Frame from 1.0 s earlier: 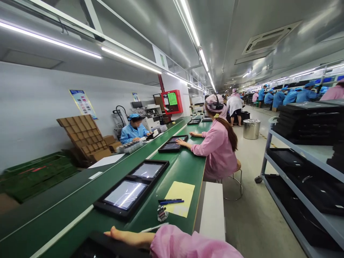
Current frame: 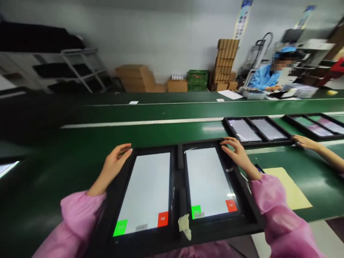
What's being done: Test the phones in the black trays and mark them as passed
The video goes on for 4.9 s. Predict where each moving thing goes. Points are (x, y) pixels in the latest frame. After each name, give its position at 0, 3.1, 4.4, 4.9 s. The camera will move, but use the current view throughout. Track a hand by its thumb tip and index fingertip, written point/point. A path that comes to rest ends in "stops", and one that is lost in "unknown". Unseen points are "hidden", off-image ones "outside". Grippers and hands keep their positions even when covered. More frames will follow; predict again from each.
taped black foam tray with two tablets: (180, 190) (182, 183) stops
clear protective film: (210, 181) (209, 189) (205, 140) (206, 141)
left hand: (136, 143)/(135, 143) (195, 155)/(198, 145) (167, 152)/(169, 152) (193, 195)/(203, 182)
right hand: (219, 142)/(219, 142) (230, 187)/(222, 202) (212, 131)/(218, 132) (213, 132)/(218, 133)

